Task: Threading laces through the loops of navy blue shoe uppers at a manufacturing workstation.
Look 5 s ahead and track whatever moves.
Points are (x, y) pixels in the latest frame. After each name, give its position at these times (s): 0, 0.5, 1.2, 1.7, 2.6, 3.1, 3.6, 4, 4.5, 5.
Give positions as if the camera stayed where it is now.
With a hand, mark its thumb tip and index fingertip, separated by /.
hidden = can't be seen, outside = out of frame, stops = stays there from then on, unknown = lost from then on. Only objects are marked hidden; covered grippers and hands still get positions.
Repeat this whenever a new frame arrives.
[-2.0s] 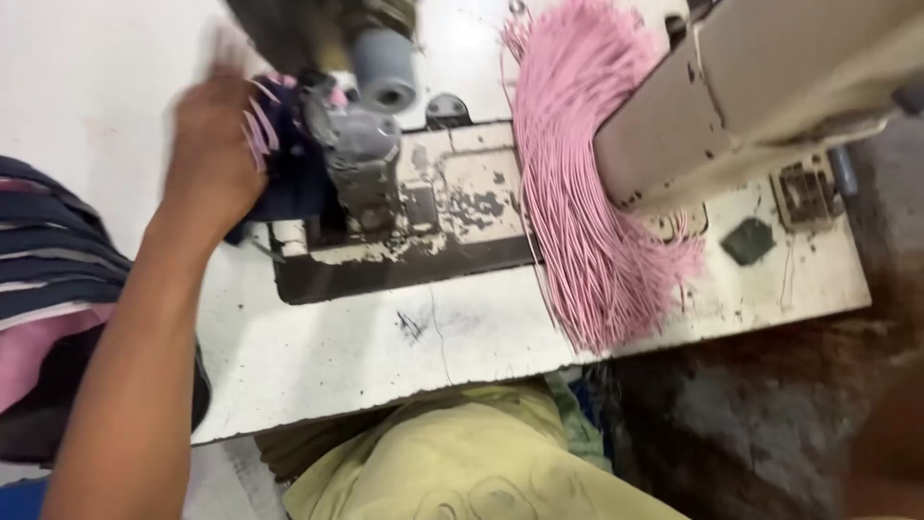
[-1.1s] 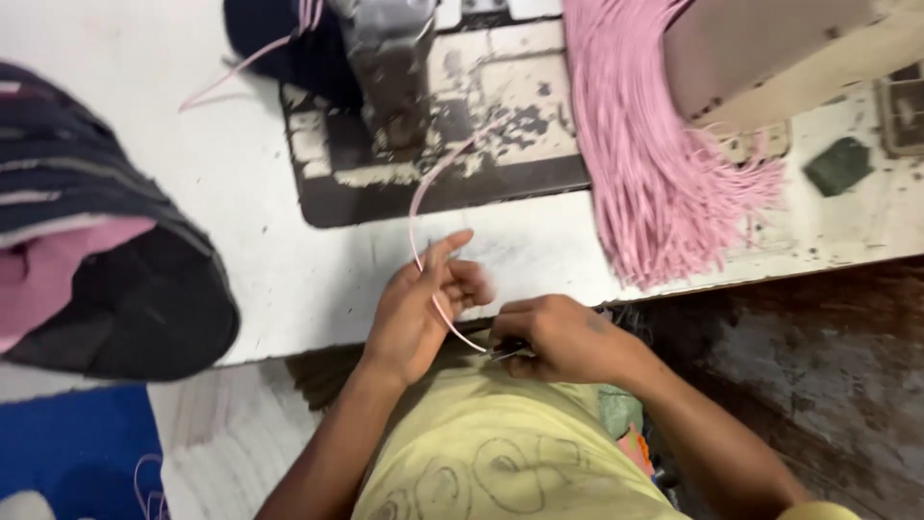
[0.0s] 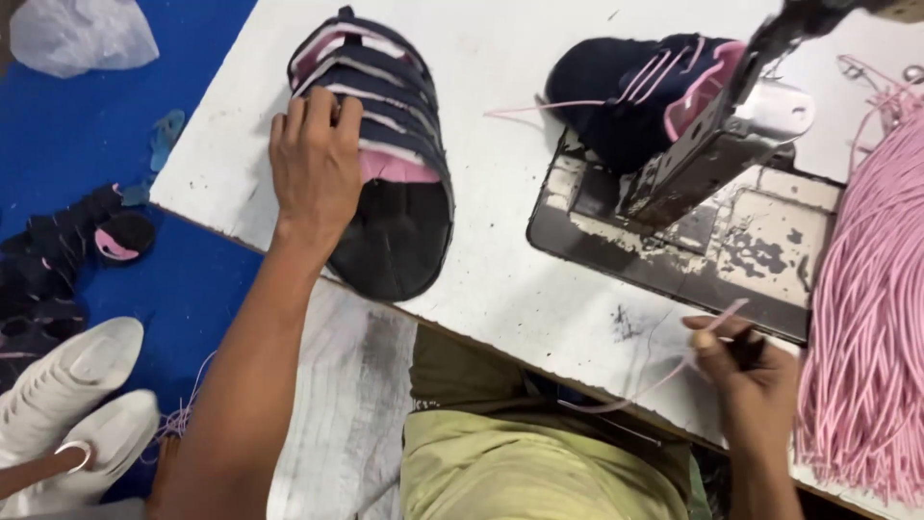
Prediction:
navy shoe upper with pink lining: (387, 214) (495, 291) (549, 273) (546, 273) (562, 279) (564, 283) (565, 287) (559, 252) (554, 249) (552, 247)
pink shoelace: (667, 376) (628, 382) (629, 419) (603, 366) (614, 362) (608, 359) (606, 343) (603, 277) (607, 264) (609, 262)
black thread snips: (745, 344) (718, 354) (695, 381) (645, 300) (639, 305) (638, 311) (630, 308) (642, 337) (604, 326) (590, 323)
left hand: (343, 132)/(343, 104) (440, 231)/(458, 204) (572, 256)/(557, 220) (571, 251)/(558, 230) (593, 262)/(580, 235) (597, 283)/(601, 275) (602, 279)/(599, 271) (563, 219)/(572, 210) (529, 300)/(540, 277) (537, 292)/(538, 278)
right hand: (708, 332)/(700, 333) (683, 336)/(683, 331) (644, 347)/(644, 337) (608, 300)/(610, 297) (601, 296)/(613, 288) (605, 299)/(612, 289) (595, 295)/(606, 277) (599, 320)/(608, 314) (574, 315)/(569, 303) (584, 330)/(568, 299)

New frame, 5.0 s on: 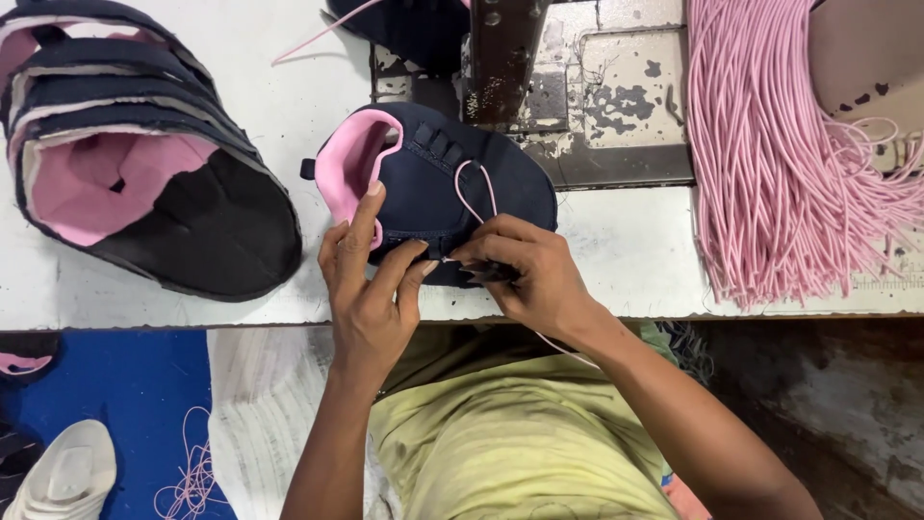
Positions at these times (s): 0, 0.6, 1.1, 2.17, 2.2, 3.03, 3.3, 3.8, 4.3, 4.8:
navy shoe upper with pink lining: (433, 195) (430, 198) (430, 197) (430, 197) (430, 197) (435, 206) (434, 204) (430, 206) (419, 216) (437, 206)
pink shoelace: (488, 195) (486, 193) (485, 191) (481, 188) (480, 188) (459, 202) (477, 183) (482, 190) (461, 225) (455, 212)
black thread snips: (494, 270) (491, 265) (498, 262) (483, 260) (483, 260) (497, 248) (465, 269) (447, 269) (528, 183) (525, 163)
left hand: (428, 262)/(420, 248) (432, 261)/(420, 250) (432, 262)/(419, 251) (427, 264)/(418, 267) (426, 265)/(418, 267) (420, 267)/(403, 269) (417, 266)/(401, 267) (410, 260)/(397, 260) (387, 241)/(383, 216) (416, 163)/(440, 135)
right hand: (493, 277)/(459, 257) (488, 275)/(465, 254) (473, 264)/(462, 255) (452, 263)/(450, 252) (452, 263)/(451, 252) (467, 250)/(460, 241) (468, 267)/(439, 246) (447, 280)/(419, 264) (481, 188)/(479, 184) (476, 167)/(472, 165)

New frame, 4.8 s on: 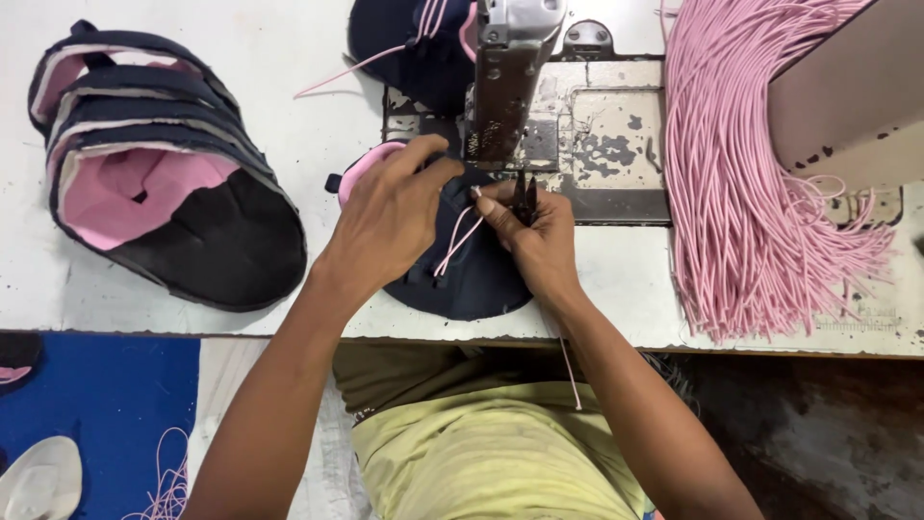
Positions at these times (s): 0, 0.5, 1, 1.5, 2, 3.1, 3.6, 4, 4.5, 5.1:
black thread snips: (524, 199) (504, 195) (501, 191) (504, 183) (500, 196) (492, 185) (483, 197) (480, 206) (487, 193) (507, 176)
left hand: (429, 192)/(452, 170) (426, 193)/(449, 183) (423, 195)/(449, 184) (431, 193)/(451, 176) (427, 197)/(449, 175) (436, 192)/(434, 187) (435, 186)/(423, 191) (432, 186)/(418, 192) (439, 181)/(428, 178) (442, 185)/(436, 182)
right hand: (481, 199)/(477, 198) (478, 213)/(472, 204) (469, 199)/(468, 194) (467, 204)/(465, 195) (469, 202)/(468, 192) (452, 201)/(457, 196) (439, 207)/(441, 185) (439, 205)/(439, 189) (449, 199)/(453, 192) (466, 181)/(466, 184)

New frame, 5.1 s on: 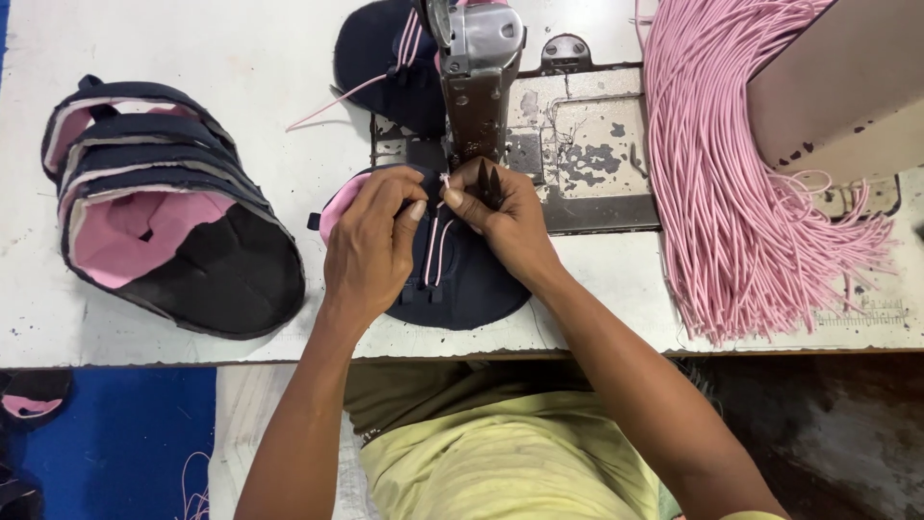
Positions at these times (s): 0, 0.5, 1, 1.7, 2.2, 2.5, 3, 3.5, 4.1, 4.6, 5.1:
navy shoe upper with pink lining: (424, 246) (423, 244) (423, 245) (436, 247) (439, 248) (436, 249) (437, 248) (437, 246) (424, 247) (405, 236) (403, 236)
pink shoelace: (437, 241) (436, 242) (436, 242) (459, 221) (459, 224) (449, 239) (451, 230) (455, 225) (437, 249) (425, 252) (424, 253)
black thread snips: (488, 185) (489, 187) (486, 185) (589, 150) (563, 168) (517, 210) (520, 188) (526, 171) (513, 228) (467, 234) (472, 229)
left hand: (422, 199)/(417, 197) (411, 199)/(405, 194) (398, 211)/(394, 193) (415, 239)/(409, 211) (416, 241)/(411, 215) (416, 242)/(414, 220) (418, 241)/(418, 224) (420, 240)/(417, 222) (395, 250)/(395, 191) (381, 253)/(375, 219) (398, 296)/(376, 261)
right hand: (447, 193)/(448, 196) (447, 194)/(449, 199) (448, 193)/(449, 196) (536, 147)/(532, 155) (526, 169)/(524, 178) (473, 222)/(474, 217) (480, 190)/(483, 195) (495, 168)/(491, 183) (471, 233)/(473, 229) (423, 254)/(424, 250) (424, 250)/(425, 245)

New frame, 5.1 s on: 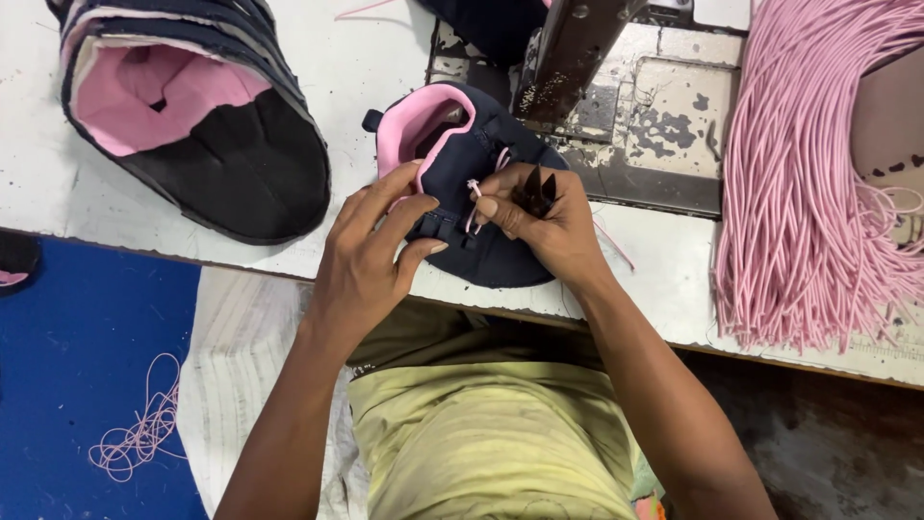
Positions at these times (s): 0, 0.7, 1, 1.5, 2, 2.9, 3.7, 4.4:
navy shoe upper with pink lining: (462, 182) (467, 186) (469, 186) (474, 191) (473, 189) (485, 187) (477, 182) (475, 183)
pink shoelace: (476, 207) (493, 192) (493, 191) (500, 178) (493, 190) (497, 209) (448, 257) (492, 237)
black thread snips: (536, 192) (579, 174) (582, 176) (567, 200) (537, 162) (491, 324) (488, 244) (514, 249)
right hand: (480, 203)/(479, 198) (523, 186)/(519, 179) (531, 183)/(528, 177) (546, 173)/(558, 171) (486, 184)/(507, 186) (453, 338)/(445, 320) (488, 248)/(476, 225) (517, 250)/(505, 237)

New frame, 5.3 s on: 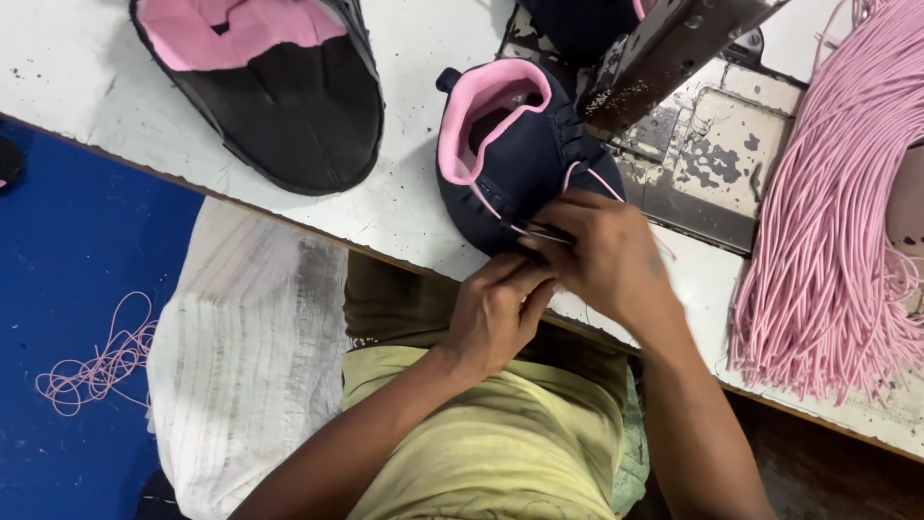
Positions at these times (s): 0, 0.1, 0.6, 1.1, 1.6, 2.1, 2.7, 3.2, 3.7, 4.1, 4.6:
pink shoelace: (513, 228) (550, 247) (567, 210) (567, 176) (573, 166) (573, 165) (567, 171) stops
black thread snips: (546, 234) (605, 263) (614, 290) (585, 240) (552, 227) (557, 219) (587, 226) (605, 238) (584, 241) (562, 241) (544, 238)
left hand: (547, 283)/(546, 268) (549, 277)/(548, 261) (540, 264)/(543, 263) (480, 222)/(492, 195) (476, 201)/(490, 190) (495, 218)/(490, 192) (487, 206)/(487, 189) (488, 217)/(489, 191) (487, 214)/(489, 192) (493, 214)/(501, 200) (494, 213)/(497, 201)
right hand: (534, 248)/(548, 233) (572, 263)/(585, 251) (569, 299)/(567, 279) (538, 228)/(544, 215) (521, 226)/(523, 212) (522, 219)/(523, 213) (549, 226)/(548, 218) (566, 237)/(564, 229) (548, 242)/(545, 233) (532, 240)/(530, 227) (507, 225)/(519, 218)

